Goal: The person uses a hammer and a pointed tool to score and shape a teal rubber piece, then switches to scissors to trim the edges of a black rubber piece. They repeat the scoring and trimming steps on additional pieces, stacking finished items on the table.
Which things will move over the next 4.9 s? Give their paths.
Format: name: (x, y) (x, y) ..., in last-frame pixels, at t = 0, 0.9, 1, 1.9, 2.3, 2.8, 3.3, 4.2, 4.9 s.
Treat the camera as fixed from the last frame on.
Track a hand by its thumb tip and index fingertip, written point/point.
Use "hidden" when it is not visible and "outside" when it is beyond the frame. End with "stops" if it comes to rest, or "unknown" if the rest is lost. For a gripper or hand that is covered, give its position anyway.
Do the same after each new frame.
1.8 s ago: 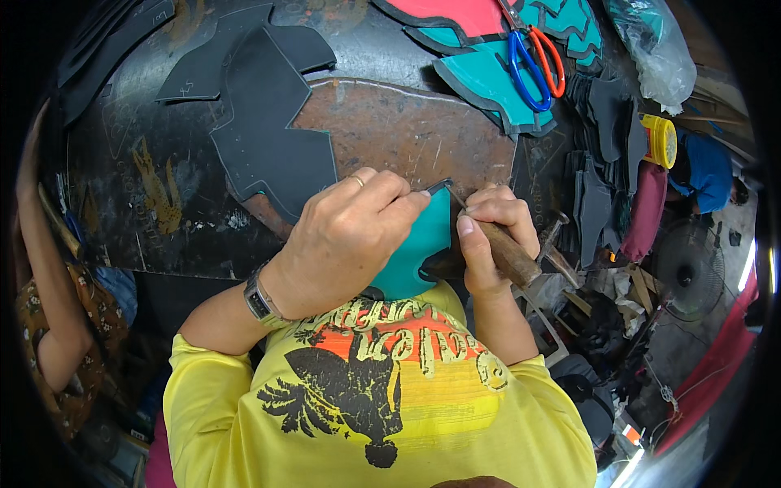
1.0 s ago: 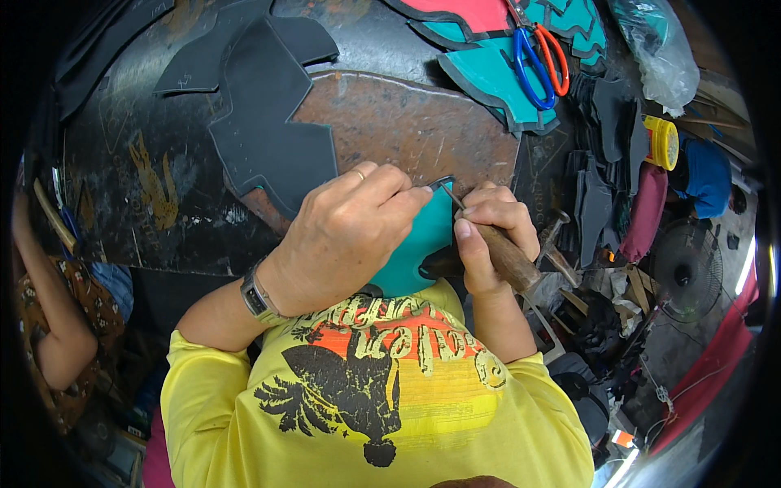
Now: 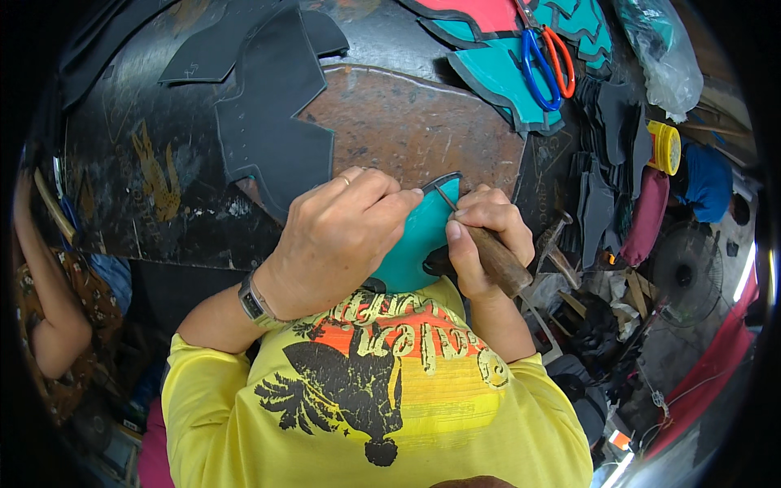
teal rubber piece with black edging: (417, 238) (416, 241) (416, 240) (414, 241) (414, 241) (407, 243) (412, 241) (414, 247) (398, 232)
wooden-handled awl: (488, 250) (487, 249) (483, 252) (480, 253) (484, 252) (457, 265) (476, 258) (484, 260) (462, 253)
left hand: (397, 217)/(413, 196) (398, 217)/(414, 197) (396, 219)/(408, 198) (394, 219)/(403, 201) (392, 216)/(406, 201) (394, 219)/(400, 202) (393, 219)/(403, 202) (392, 223)/(406, 209) (388, 233)/(386, 178)
right hand: (444, 222)/(461, 218) (439, 227)/(455, 219) (435, 227)/(450, 221) (433, 227)/(449, 221) (438, 229)/(453, 223) (418, 231)/(432, 228) (432, 233)/(446, 227) (437, 240)/(453, 232) (432, 220)/(447, 220)

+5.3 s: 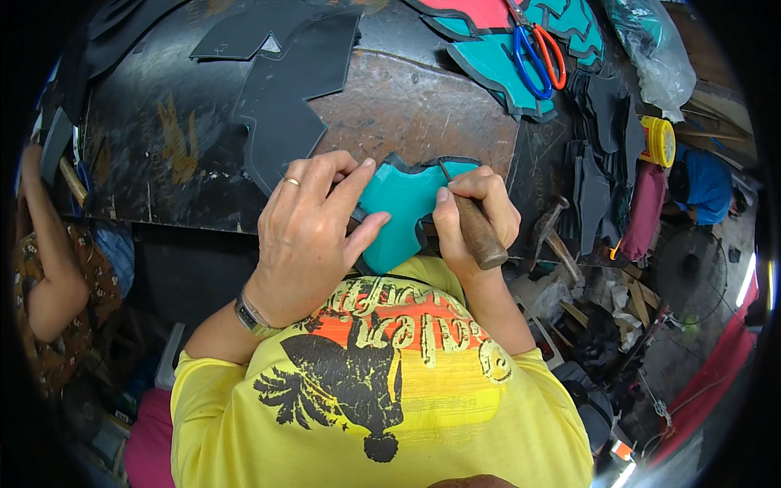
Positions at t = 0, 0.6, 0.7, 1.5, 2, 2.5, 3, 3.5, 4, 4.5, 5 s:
teal rubber piece with black edging: (400, 205) (402, 207) (403, 208) (404, 208) (420, 206) stops
wooden-handled awl: (473, 222) (473, 212) (472, 212) (449, 225) (481, 229) (489, 226) (487, 226) (486, 224) (484, 223) (476, 228) (485, 223)
left hand: (373, 218)/(368, 169) (382, 203)/(379, 150) (383, 197)/(380, 147) (396, 196)/(408, 167) (399, 197)/(418, 172) (398, 203)/(417, 176) (398, 199)/(417, 171) (398, 197)/(416, 171) (397, 197)/(416, 171) (403, 206)/(412, 176) (402, 209)/(415, 177)

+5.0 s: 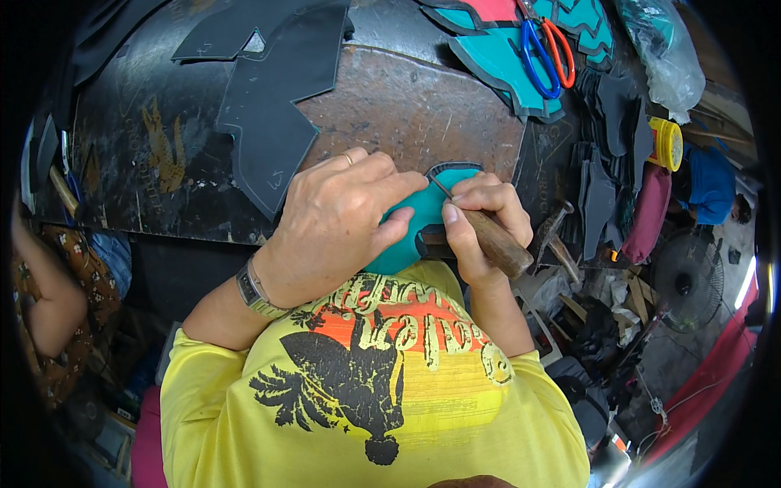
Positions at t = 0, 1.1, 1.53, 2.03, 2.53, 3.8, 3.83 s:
teal rubber piece with black edging: (419, 212) (418, 216) (416, 217) (414, 224) (409, 227) (399, 238) (398, 238)
wooden-handled awl: (487, 233) (490, 238) (476, 242) (480, 241) (500, 225) (448, 263) (447, 266)
left hand: (400, 216)/(414, 183) (398, 214)/(411, 192) (397, 213)/(406, 191) (389, 212)/(409, 194) (384, 215)/(391, 203) (374, 216)/(375, 199) (374, 216)/(375, 199)
right hand: (444, 207)/(458, 204) (446, 216)/(463, 209) (433, 214)/(448, 209) (435, 218)/(450, 212) (447, 206)/(460, 194) (418, 248)/(419, 234) (417, 253)/(418, 237)

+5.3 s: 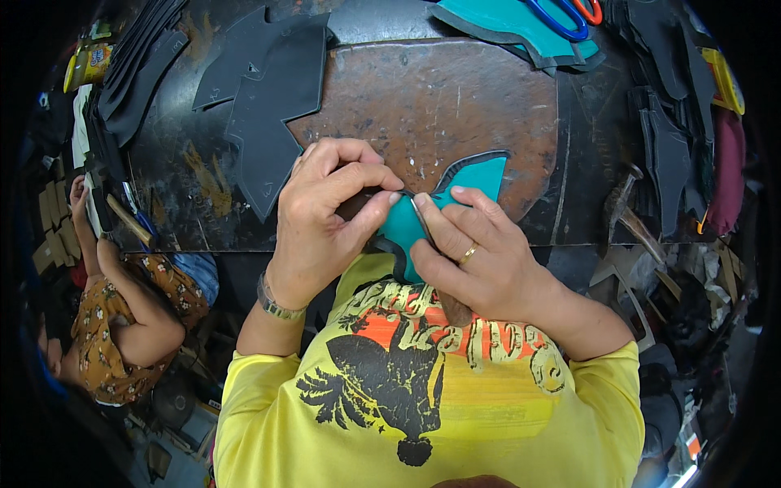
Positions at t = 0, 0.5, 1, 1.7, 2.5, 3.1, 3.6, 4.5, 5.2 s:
teal rubber piece with black edging: (415, 217) (412, 218) (416, 218) (418, 220) (422, 226) (421, 221) (428, 226) (441, 214) (438, 220)
wooden-handled awl: (442, 274) (445, 275) (440, 277) (442, 273) (443, 279) (442, 272) (502, 270) (638, 225) hidden
metal hammer with wooden handle: (627, 215) (627, 215) (627, 215) (627, 215) (627, 215) (627, 215) (627, 215) (627, 215) (528, 218)
left hand: (380, 196)/(386, 180) (384, 196)/(381, 178) (388, 199)/(380, 188) (387, 202)/(380, 190) (391, 208)/(381, 200) (391, 202)/(380, 191) (391, 206)/(383, 178) (414, 212)/(395, 167) (421, 210)/(390, 150)
right hand: (434, 266)/(423, 245) (434, 267)/(425, 248) (427, 267)/(425, 255) (429, 263)/(424, 252) (430, 268)/(426, 254) (431, 262)/(424, 240) (449, 262)/(458, 223) (630, 213)/(642, 192) (502, 226)/(513, 189)

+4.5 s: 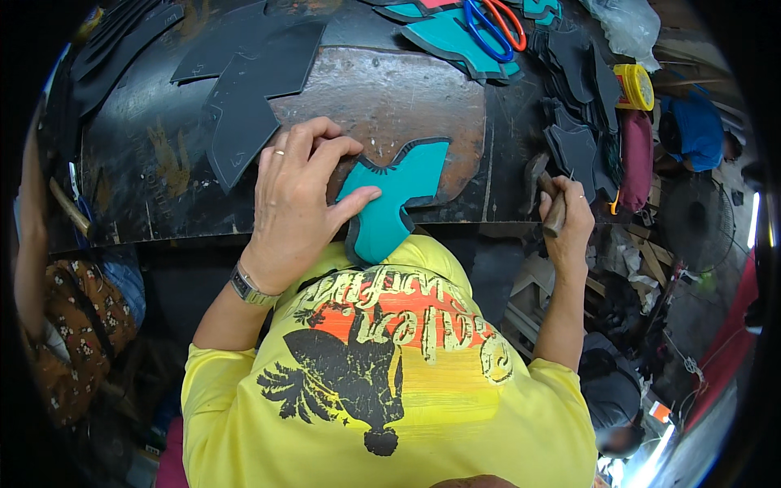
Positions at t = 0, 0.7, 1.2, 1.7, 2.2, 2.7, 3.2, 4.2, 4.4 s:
teal rubber piece with black edging: (388, 195) (386, 200) (389, 197) (389, 198) (391, 180) (388, 174) (402, 172) (394, 158) (389, 147)
metal hammer with wooden handle: (537, 185) (464, 190) (513, 180) (531, 169) (538, 180) (500, 140) (509, 151) (510, 164) (475, 156)
left hand: (364, 195)/(354, 150) (370, 194)/(352, 134) (367, 196)/(362, 150) (368, 195)/(352, 161) (385, 146)/(372, 132) (341, 254)/(315, 244) (368, 241)/(349, 216) (332, 170)/(332, 155) (361, 120)/(352, 120)
right hand: (547, 200)/(556, 180) (444, 200)/(453, 166) (464, 178)/(472, 152) (490, 174)/(497, 153) (478, 182)/(499, 156) (463, 162)/(479, 142) (486, 172)/(492, 135) (473, 184)/(481, 141) (459, 177)/(461, 139)

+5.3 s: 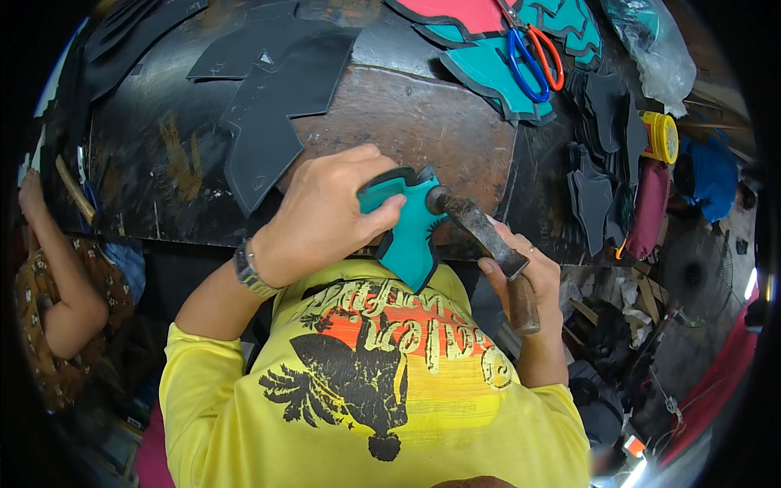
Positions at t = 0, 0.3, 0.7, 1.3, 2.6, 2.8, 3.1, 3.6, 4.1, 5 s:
teal rubber piece with black edging: (409, 222) (411, 230) (422, 235) (414, 238) (422, 238) (423, 238) (424, 239) (422, 238) (417, 239) (410, 235)
metal hammer with wooden handle: (491, 246) (494, 247) (520, 242) (499, 248) (500, 244) (499, 244) (499, 241) (514, 247) (494, 241) (488, 243)
left hand: (400, 200)/(393, 180) (403, 213)/(416, 186) (396, 228)/(428, 192) (385, 234)/(417, 189) (393, 238)/(428, 198) (391, 237)/(429, 197) (389, 234)/(430, 196) (389, 233)/(427, 197) (394, 230)/(410, 215) (387, 220)/(403, 200)
right hand: (479, 262)/(484, 217) (479, 264)/(486, 220) (489, 263)/(507, 223) (487, 270)/(494, 227) (480, 265)/(490, 228) (478, 264)/(489, 225) (482, 265)/(494, 223) (480, 265)/(495, 224) (473, 264)/(485, 227) (466, 267)/(477, 224)

